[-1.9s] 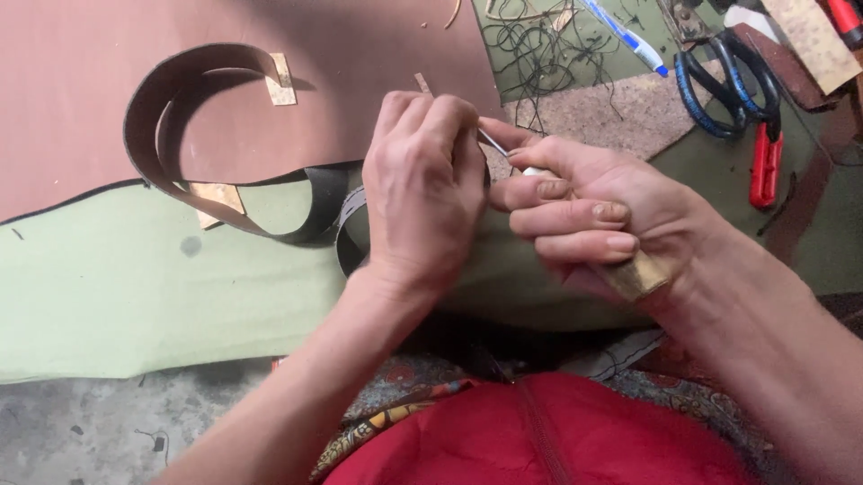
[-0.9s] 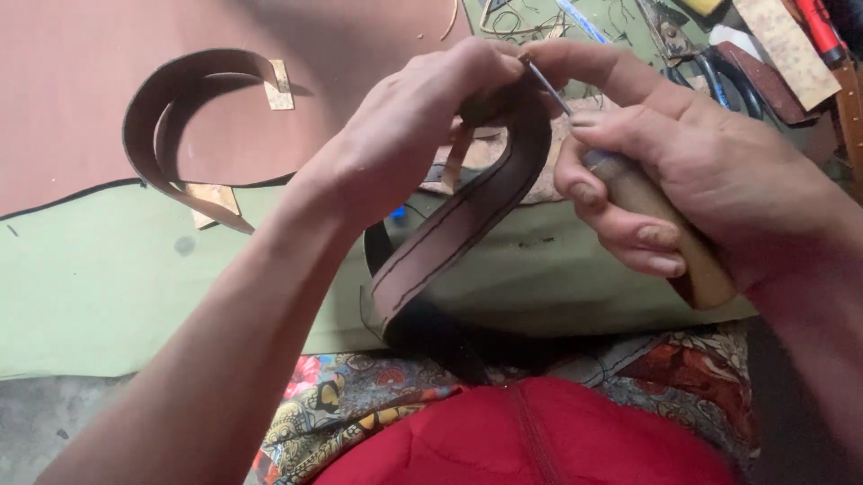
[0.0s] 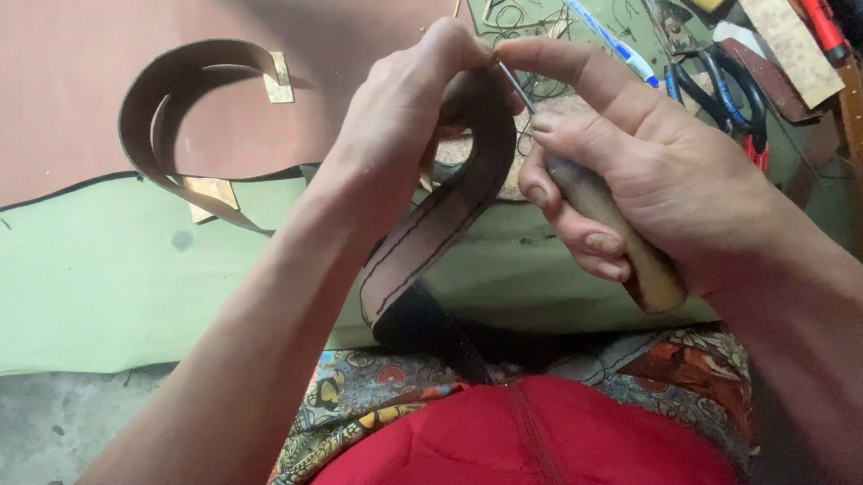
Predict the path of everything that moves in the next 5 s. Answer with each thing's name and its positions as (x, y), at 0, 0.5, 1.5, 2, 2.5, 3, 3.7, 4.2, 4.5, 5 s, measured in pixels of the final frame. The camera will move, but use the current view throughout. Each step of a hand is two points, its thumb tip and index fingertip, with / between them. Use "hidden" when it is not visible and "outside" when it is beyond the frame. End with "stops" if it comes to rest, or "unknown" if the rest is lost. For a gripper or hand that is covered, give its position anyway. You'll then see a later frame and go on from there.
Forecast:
wooden-handled screwdriver: (583, 189) (586, 154) (562, 169) (549, 151) (535, 176) (524, 192) (534, 179) (535, 182) (527, 198) (526, 199)
stitched brown leather strap: (431, 232) (439, 249) (440, 245) (438, 241) (442, 234) (445, 235) (451, 237) (452, 238) (455, 244) (457, 244)
left hand: (468, 43)/(518, 111) (473, 65)/(486, 80) (469, 89)/(477, 108) (445, 92)/(453, 97) (442, 106)/(451, 113) (439, 119)/(451, 118) (439, 124)/(452, 121) (442, 123)/(455, 123) (445, 133)/(456, 131) (442, 138)/(454, 133)
right hand: (537, 124)/(491, 54) (580, 182)/(552, 104) (534, 171)/(532, 200) (546, 129)/(503, 155) (527, 150)/(494, 178) (510, 171)/(490, 205) (530, 154)/(490, 173) (528, 160)/(488, 182) (505, 199)/(529, 225) (508, 188)/(509, 226)

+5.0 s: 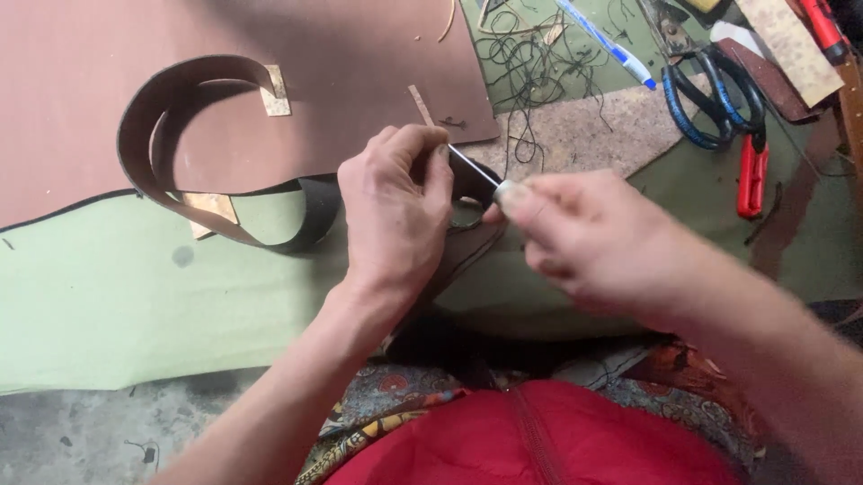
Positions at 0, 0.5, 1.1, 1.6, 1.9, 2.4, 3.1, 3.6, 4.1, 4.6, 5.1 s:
wooden-handled screwdriver: (523, 207) (536, 213) (545, 212) (552, 192) (539, 204) (543, 197) (543, 198) (559, 191) (569, 193) (582, 182) (571, 187)
stitched brown leather strap: (456, 253) (462, 251) (470, 247) (471, 242) (471, 243) (472, 242) (470, 241) (466, 241) (452, 257) (442, 255) (470, 204)
left hand: (438, 148)/(450, 143) (444, 140)/(457, 132) (450, 139)/(463, 131) (449, 128)/(461, 127) (448, 133)/(459, 126) (451, 124)/(465, 120) (446, 133)/(457, 131) (457, 130)/(467, 131) (464, 115)/(472, 125) (461, 89)/(473, 89) (466, 91)/(484, 88)
right hand: (505, 196)/(507, 235) (521, 187)/(483, 221) (529, 183)/(486, 219) (551, 160)/(497, 195) (515, 208)/(542, 228) (524, 190)/(526, 225) (519, 205)/(550, 223) (533, 191)/(523, 194) (557, 157)/(513, 194) (563, 142)/(513, 175) (550, 144)/(532, 167)

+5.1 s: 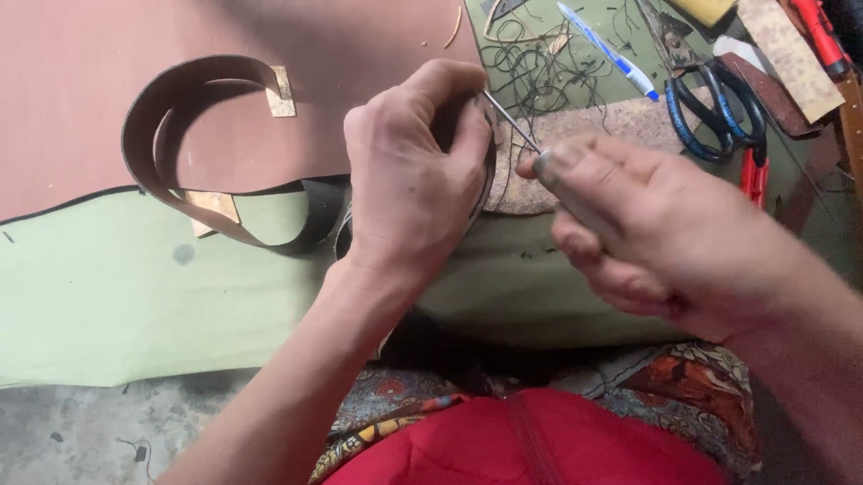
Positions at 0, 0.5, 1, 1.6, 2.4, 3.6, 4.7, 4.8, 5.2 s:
wooden-handled screwdriver: (574, 197) (595, 175) (598, 158) (599, 144) (572, 168) (584, 172) (544, 206) (558, 183) (535, 204)
stitched brown leather strap: (475, 210) (434, 262) (434, 253) (429, 250) (402, 304) (342, 231) (347, 241) stops
left hand: (474, 99)/(492, 97) (476, 107)/(496, 103) (484, 76)/(501, 62) (485, 65)/(505, 48) (480, 74)/(502, 52) (479, 89)/(497, 65) (471, 123)/(492, 104) stops
right hand: (555, 153)/(537, 175) (594, 144)/(545, 164) (595, 120)/(539, 145) (607, 109)/(547, 113) (547, 135)/(519, 157) (572, 131)/(515, 153) (526, 170)/(512, 207) (549, 147)/(516, 174) (513, 183)/(505, 215)

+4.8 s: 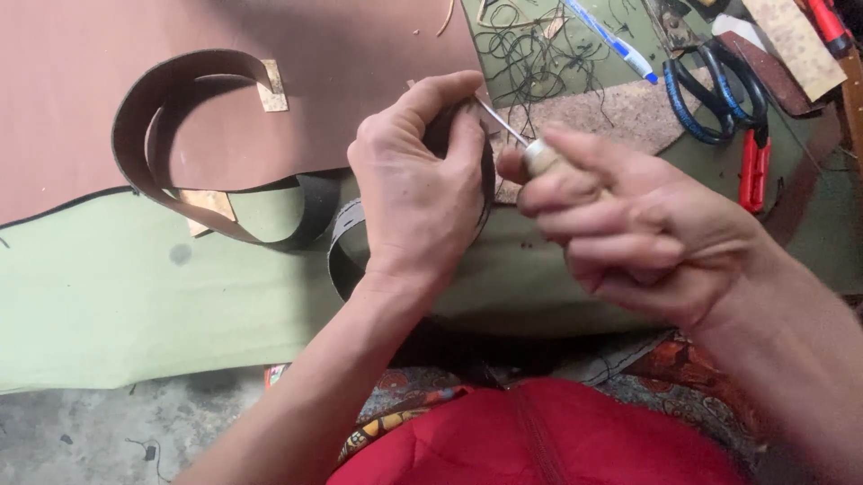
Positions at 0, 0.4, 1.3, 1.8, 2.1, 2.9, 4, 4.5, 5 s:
wooden-handled screwdriver: (556, 172) (532, 195) (551, 183) (548, 169) (560, 209) (589, 227) (598, 214) (589, 219) (554, 233)
stitched brown leather strap: (343, 240) (348, 239) (436, 250) (429, 249) (339, 226) (342, 236) (350, 229) (336, 228) (491, 188)
left hand: (467, 109)/(485, 88) (470, 112)/(489, 91) (468, 89)/(471, 37) (461, 90)/(481, 77) (479, 108)/(497, 92) (495, 103)/(511, 103) (495, 104)/(508, 109) (490, 119)/(490, 119) (479, 121)/(477, 130)
right hand: (545, 135)/(512, 164) (509, 174)/(502, 206) (521, 139)/(494, 170) (502, 177)/(497, 91) (528, 211)/(498, 69) (539, 202)/(496, 74) (542, 183)/(492, 82) (557, 168)/(482, 98) (525, 190)/(481, 105)

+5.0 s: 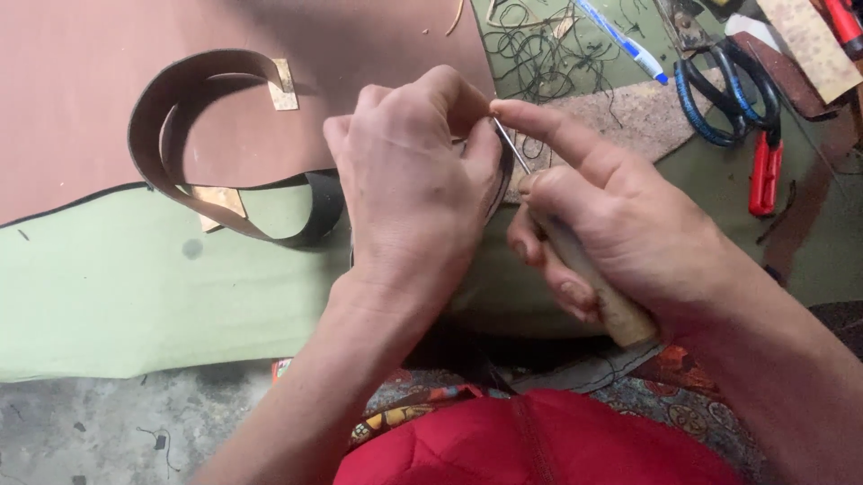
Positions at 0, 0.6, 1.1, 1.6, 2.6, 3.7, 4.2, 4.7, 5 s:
wooden-handled screwdriver: (558, 234) (570, 237) (562, 236) (559, 216) (593, 161) (569, 138) (558, 151) (562, 139) (581, 142)
stitched brown leather strap: (496, 189) (462, 254) (361, 230) (469, 237) (456, 240) (480, 217) (496, 223) (504, 214) (508, 195)
left hand: (485, 121)/(483, 130) (492, 110)/(485, 123) (496, 109)/(488, 121) (494, 84)/(495, 98) (482, 28)/(492, 93) (485, 15)/(527, 54) (483, 23)/(530, 53) (488, 1)/(539, 37) outside/(547, 24)
right hand: (530, 191)/(487, 106) (525, 174)/(491, 109) (532, 179)/(498, 108) (527, 150)/(495, 84) (548, 174)/(562, 157) (578, 105)/(537, 115) (523, 150)/(551, 204) (543, 123)/(510, 179) (569, 104)/(545, 167)

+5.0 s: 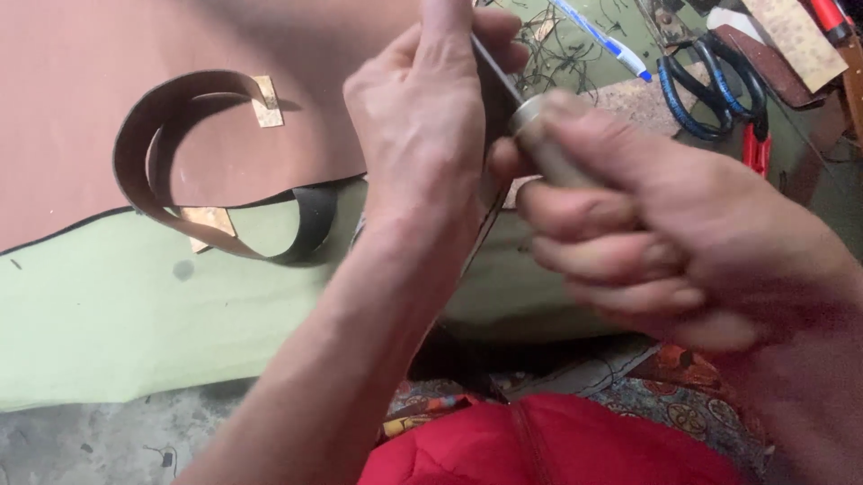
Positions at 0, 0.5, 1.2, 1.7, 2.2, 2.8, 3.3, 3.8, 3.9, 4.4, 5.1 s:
wooden-handled screwdriver: (553, 151) (563, 146) (591, 135) (578, 173) (554, 196) (571, 186) (597, 162) (552, 152) (550, 152) (540, 159) (552, 179)
stitched brown leather strap: (488, 205) (434, 226) (433, 246) (451, 261) (459, 269) (485, 258) (479, 232) (464, 232) (463, 232) (452, 241) (465, 247)
left hand: outside/(516, 34) outside/(466, 13) (439, 62)/(457, 72) (451, 78)/(435, 135) (453, 111)/(444, 157) (465, 111)/(467, 147) (483, 74)/(465, 119) (454, 43)/(439, 104) (449, 43)/(433, 105) (435, 86)/(399, 130) (452, 103)/(442, 146)
right hand: (540, 113)/(519, 178) (576, 99)/(492, 158) (540, 151)/(583, 145) (583, 134)/(554, 177) (547, 160)/(532, 212) (571, 153)/(565, 193) (551, 164)/(583, 185) (530, 166)/(546, 181) (525, 165)/(543, 172) (520, 165)/(547, 179) (545, 156)/(543, 195)

